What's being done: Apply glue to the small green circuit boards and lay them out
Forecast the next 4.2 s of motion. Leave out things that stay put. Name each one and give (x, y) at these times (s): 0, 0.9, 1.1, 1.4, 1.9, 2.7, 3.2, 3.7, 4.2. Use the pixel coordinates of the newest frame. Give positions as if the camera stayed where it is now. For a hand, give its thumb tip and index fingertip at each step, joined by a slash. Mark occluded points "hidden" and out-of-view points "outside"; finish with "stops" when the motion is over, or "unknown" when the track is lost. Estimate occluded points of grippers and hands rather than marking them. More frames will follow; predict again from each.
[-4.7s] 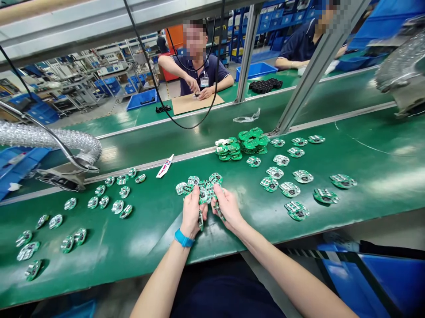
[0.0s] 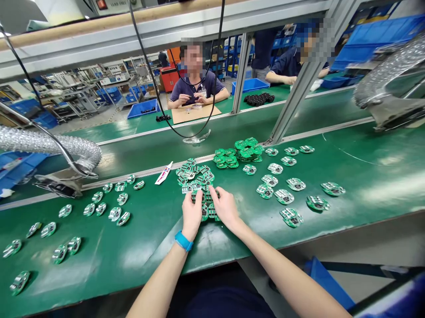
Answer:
green circuit board panel: (207, 206) (197, 194) (197, 190) hidden hidden hidden hidden hidden hidden
green circuit board panel: (226, 157) (226, 157) (226, 157) (226, 157) (228, 154) (211, 192) (205, 204) (207, 207) (205, 204)
left hand: (202, 191)/(200, 196) (191, 189)/(188, 195) (186, 187)/(179, 188) (209, 169)/(204, 163) (229, 162)/(226, 146) (214, 192)/(211, 193) (212, 209)/(207, 204) (203, 191)/(202, 193) (195, 184)/(199, 197)
right hand: (209, 185)/(217, 200) (199, 188)/(206, 199) (201, 186)/(207, 193) (213, 176)/(214, 186) (215, 176)/(216, 187) (210, 184)/(211, 187) (208, 188)/(207, 189) (208, 190)/(219, 203) (207, 183)/(212, 197)

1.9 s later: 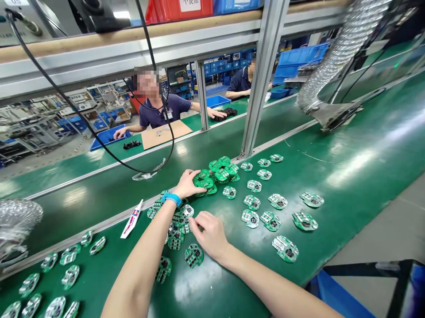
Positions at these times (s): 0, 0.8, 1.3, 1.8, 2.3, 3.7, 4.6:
green circuit board panel: (204, 180) (188, 246) (182, 268) (186, 272) (182, 267) hidden hidden
green circuit board panel: hidden (202, 190) (202, 190) (202, 190) (202, 190) (206, 185) (176, 262)
left hand: (207, 190)/(201, 171) (190, 249)/(189, 245) (191, 278)/(186, 264) (178, 246)/(179, 245) (166, 239)/(175, 252) (207, 200)/(205, 177) (168, 271)/(171, 260)
right hand: (191, 217)/(195, 231) (185, 236)/(189, 236) (182, 245)/(184, 240) (182, 250)/(201, 259) (179, 238)/(191, 249) (182, 227)/(187, 214) (179, 261)/(188, 239)

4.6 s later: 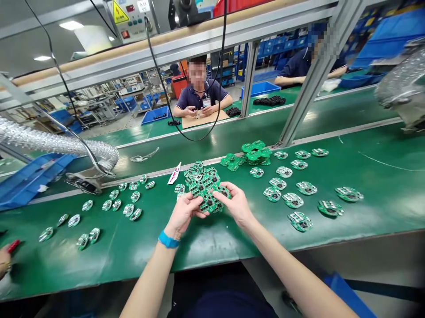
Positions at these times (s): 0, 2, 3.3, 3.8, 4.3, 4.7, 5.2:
white glue tube: (175, 174) (175, 174) (175, 174) (175, 174) (173, 172) (200, 194) (194, 233)
green circuit board panel: (209, 194) (207, 210) hidden hidden hidden hidden hidden
left hand: (204, 196)/(203, 197) (198, 202)/(194, 208) (174, 212)/(168, 201) (187, 193)/(175, 182) (178, 174)/(173, 178) (194, 202)/(192, 209) (185, 228)/(191, 235)
right hand: (213, 192)/(218, 186) (207, 203)/(218, 215) (223, 219)/(226, 200) (210, 224)/(212, 201) (216, 223)/(212, 216) (205, 217)/(190, 203) (198, 237)/(194, 238)

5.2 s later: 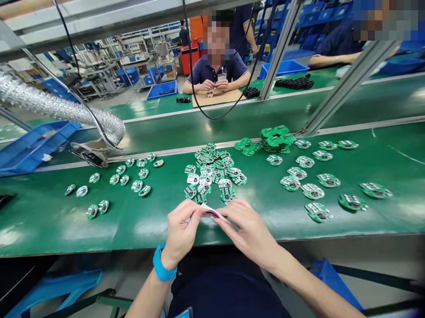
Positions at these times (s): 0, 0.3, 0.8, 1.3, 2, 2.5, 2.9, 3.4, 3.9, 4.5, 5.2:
white glue tube: (212, 213) (229, 222) (240, 202) (235, 200) (228, 198) (225, 190) (223, 195) (221, 198) (221, 202) (222, 203) (223, 205)
left hand: (204, 207)/(208, 215) (217, 203)/(215, 213) (235, 182)/(227, 198) (232, 179)/(224, 198) (222, 176)/(218, 191) (223, 177)/(221, 189) (224, 179)/(218, 192) (215, 178)/(216, 189) (223, 178)/(218, 187) (221, 180)/(219, 192) (220, 184)/(217, 199)
right hand: (216, 217)/(212, 217) (218, 207)/(216, 207) (233, 180)/(233, 183) (232, 180)/(231, 183) (227, 179)/(230, 187) (225, 181)/(223, 183) (223, 183)/(221, 181) (220, 178)/(219, 179) (222, 180)/(220, 178) (221, 180)/(219, 183) (219, 182)/(217, 187)

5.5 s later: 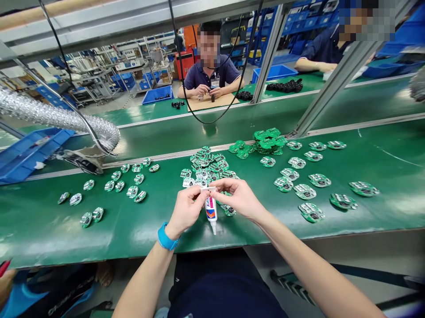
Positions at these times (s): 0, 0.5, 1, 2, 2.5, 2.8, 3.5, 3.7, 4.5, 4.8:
white glue tube: (211, 208) (208, 202) (162, 182) (172, 184) (173, 186) (170, 187) (164, 200) (165, 201) (164, 200) (169, 198)
small round green circuit board: hidden hidden (196, 203) (190, 199) (188, 198) (186, 198) (189, 204) (189, 204) (191, 207) (191, 208)
left hand: (211, 192)/(206, 205) (214, 184)/(216, 202) (153, 170)/(168, 178) (167, 175)/(177, 181) (170, 179)/(177, 182) (167, 183)/(174, 182) (157, 193)/(170, 194) (160, 194)/(171, 194) (156, 193)/(168, 193) (161, 193)/(172, 192)
right hand: (209, 193)/(209, 191) (204, 186)/(206, 187) (200, 189)/(197, 192) (185, 202)/(189, 195) (184, 201)/(189, 195) (182, 202)/(187, 195) (185, 208)/(190, 200) (186, 209)/(190, 201) (187, 213)/(193, 203) (187, 215)/(192, 203)

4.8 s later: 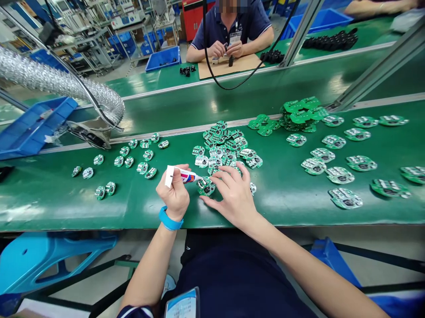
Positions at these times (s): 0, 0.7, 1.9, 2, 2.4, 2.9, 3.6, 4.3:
white glue tube: (183, 176) (193, 182) (165, 193) (164, 193) (170, 192) (181, 188) (201, 186) (206, 190)
small round green circuit board: (206, 186) (208, 187) (390, 142) (383, 145) (387, 148) stops
small round green circuit board: (252, 188) (252, 188) (252, 188) (252, 188) (252, 188) (244, 187) (231, 198) (230, 200)
left hand: (175, 169)/(186, 169) (186, 177)/(196, 175) unknown
right hand: (201, 193)/(207, 182) (202, 194)/(208, 182) (378, 143)/(401, 142) (376, 144)/(403, 143) (275, 171)/(281, 157) (236, 183)/(237, 169) (231, 208)/(235, 169) (231, 211)/(233, 172)

